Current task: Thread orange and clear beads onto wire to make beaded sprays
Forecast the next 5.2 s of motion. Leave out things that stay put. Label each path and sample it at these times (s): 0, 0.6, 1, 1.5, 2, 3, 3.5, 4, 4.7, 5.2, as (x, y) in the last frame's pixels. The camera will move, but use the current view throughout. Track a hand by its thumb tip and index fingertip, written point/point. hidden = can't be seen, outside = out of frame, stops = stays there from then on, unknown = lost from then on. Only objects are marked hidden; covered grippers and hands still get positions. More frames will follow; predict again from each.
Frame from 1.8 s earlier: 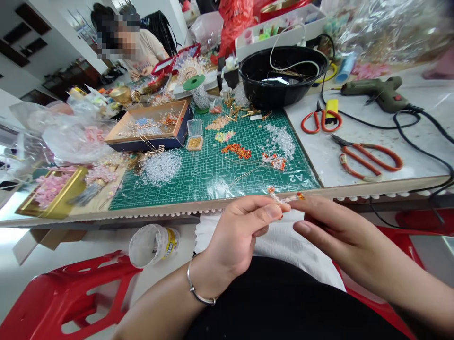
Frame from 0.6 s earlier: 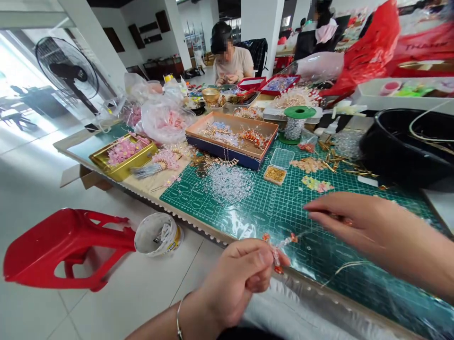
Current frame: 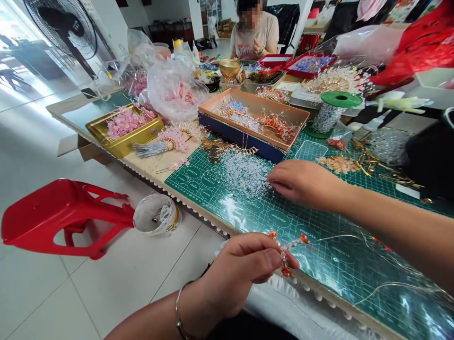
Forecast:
orange and clear beaded wire spray: (286, 251) (309, 292) (323, 312) hidden hidden hidden outside outside outside outside
dangling clear bead strand: hidden (314, 134) (322, 166) hidden hidden hidden outside hidden hidden hidden
left hand: (286, 255)/(285, 264) (309, 286)/(316, 301) (329, 304)/(331, 312) outside unknown
right hand: (274, 184)/(272, 190) (316, 109)/(306, 114) (314, 151)/(308, 155) outside unknown

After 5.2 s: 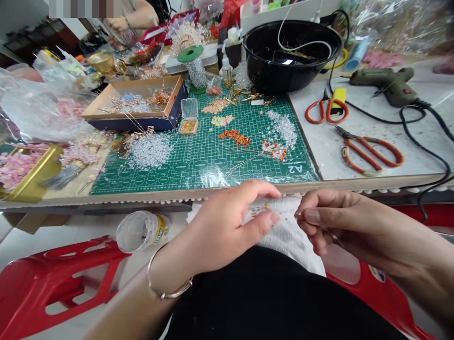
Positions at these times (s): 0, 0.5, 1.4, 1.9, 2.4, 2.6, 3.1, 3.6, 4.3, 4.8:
orange and clear beaded wire spray: (261, 210) (267, 217) (256, 217) (248, 211) (246, 215) (245, 216) hidden hidden (234, 200) (275, 215)
dangling clear bead strand: hidden (270, 265) (267, 253) (265, 247) (261, 251) (260, 251) (255, 253) (257, 261) hidden hidden
left hand: (276, 214)/(277, 201) (279, 216)/(277, 224) (275, 218)/(268, 224) (273, 214)/(262, 222) (273, 218)/(260, 227) (267, 219)/(257, 227) (273, 221)/(260, 228) (276, 231)/(265, 235) (240, 205)/(247, 195) (281, 229)/(274, 225)
right hand: (302, 215)/(304, 223) (300, 210)/(303, 220) (295, 205)/(297, 215) (290, 202)/(284, 217) (267, 213)/(272, 226) (260, 221)/(271, 232) (272, 225)/(260, 221) (276, 232)/(272, 234) (297, 197)/(304, 208) (298, 175)/(296, 187)

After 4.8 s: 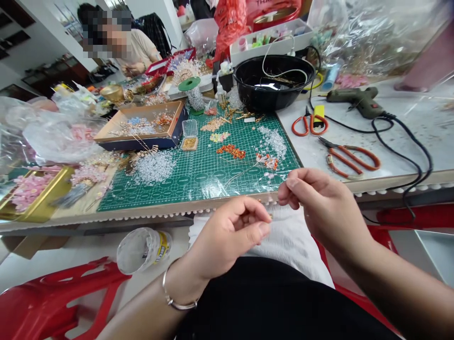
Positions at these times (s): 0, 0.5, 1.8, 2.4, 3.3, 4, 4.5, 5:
orange and clear beaded wire spray: (268, 217) (273, 211) (273, 203) (275, 205) (276, 213) (283, 228) (275, 243) (280, 224)
dangling clear bead strand: hidden hidden (269, 259) (269, 247) (285, 257) (300, 253) (267, 281) (265, 251)
left hand: (272, 227)/(267, 225) (257, 239)/(251, 231) (275, 209)/(275, 216) (275, 220)/(275, 229) (275, 227)/(274, 241) (276, 236)/(277, 253) (264, 212)/(264, 226) (274, 225)/(277, 232)
right hand: (285, 181)/(285, 192) (274, 192)/(273, 197) (280, 207)/(290, 220) (275, 214)/(279, 223) (270, 218)/(279, 227) (277, 225)/(286, 234) (270, 243)/(283, 251) (279, 217)/(282, 229)

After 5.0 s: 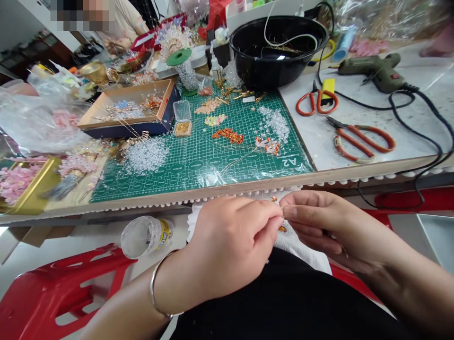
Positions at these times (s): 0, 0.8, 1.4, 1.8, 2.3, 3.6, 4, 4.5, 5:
orange and clear beaded wire spray: (280, 214) (275, 188) (277, 193) (275, 196) (274, 193) (276, 201) (281, 201) (274, 238) (274, 236)
dangling clear bead strand: (264, 243) (261, 195) (251, 195) (250, 197) (252, 194) (253, 193) (255, 202) (255, 277) (269, 254)
left hand: (274, 216)/(277, 223) (266, 222)/(271, 225) (269, 219)/(273, 229) (276, 225)/(279, 236) (271, 224)/(277, 230) (277, 232)/(283, 229) (268, 225)/(271, 225) (280, 220)/(262, 209) (273, 214)/(275, 218)
right hand: (281, 207)/(282, 219) (278, 184)/(293, 202) (280, 191)/(298, 216) (278, 195)/(277, 207) (277, 187)/(278, 200) (277, 199)/(286, 213) (285, 196)/(297, 213) (273, 230)/(289, 245) (274, 223)/(290, 234)

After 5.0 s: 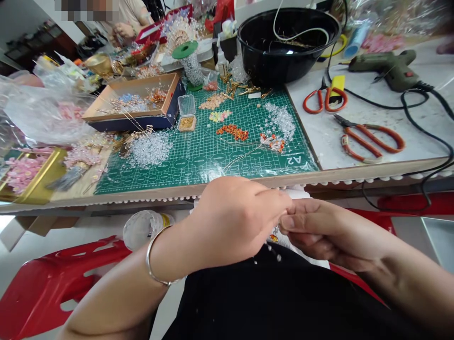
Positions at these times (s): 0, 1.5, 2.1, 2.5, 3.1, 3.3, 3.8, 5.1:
orange and clear beaded wire spray: (277, 231) (282, 214) (284, 206) (280, 221) (279, 208) (277, 211) (284, 202) (291, 214)
dangling clear bead strand: (272, 249) (254, 208) (260, 202) (256, 214) (258, 206) (255, 207) (246, 208) (250, 217)
left hand: (277, 210)/(279, 214) (253, 220)/(271, 213) (263, 221)/(275, 216) (286, 220)/(270, 227) (282, 208)/(275, 202) (290, 208)/(276, 210) (281, 204)/(278, 206) (291, 214)/(283, 216)
right hand: (277, 219)/(293, 231) (293, 212)/(294, 223) (295, 204)/(301, 220) (292, 218)/(296, 229) (283, 199)/(292, 219) (282, 204)/(290, 222) (302, 187)/(284, 201) (274, 224)/(278, 238)

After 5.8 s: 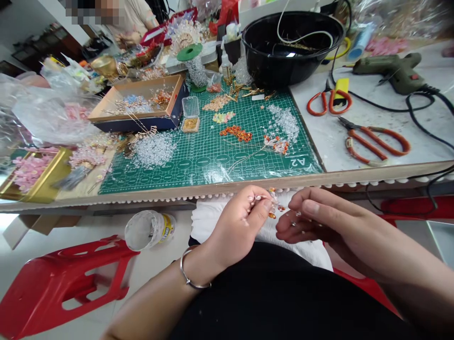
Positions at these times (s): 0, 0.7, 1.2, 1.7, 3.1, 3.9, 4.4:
orange and clear beaded wire spray: (275, 205) (285, 226) (281, 228) (279, 213) (278, 206) (297, 209) (282, 203)
dangling clear bead strand: (251, 208) (296, 234) (293, 241) (295, 225) (298, 199) (310, 211) hidden
left hand: (272, 201)/(269, 208) (288, 222)/(282, 228) (287, 218)/(277, 228) (282, 203)/(277, 213) (276, 201)/(275, 208) (294, 208)/(286, 211) (291, 202)/(278, 210)
right hand: (297, 202)/(291, 216) (316, 221)/(299, 215) (296, 220)/(285, 231) (275, 230)/(281, 210) unknown

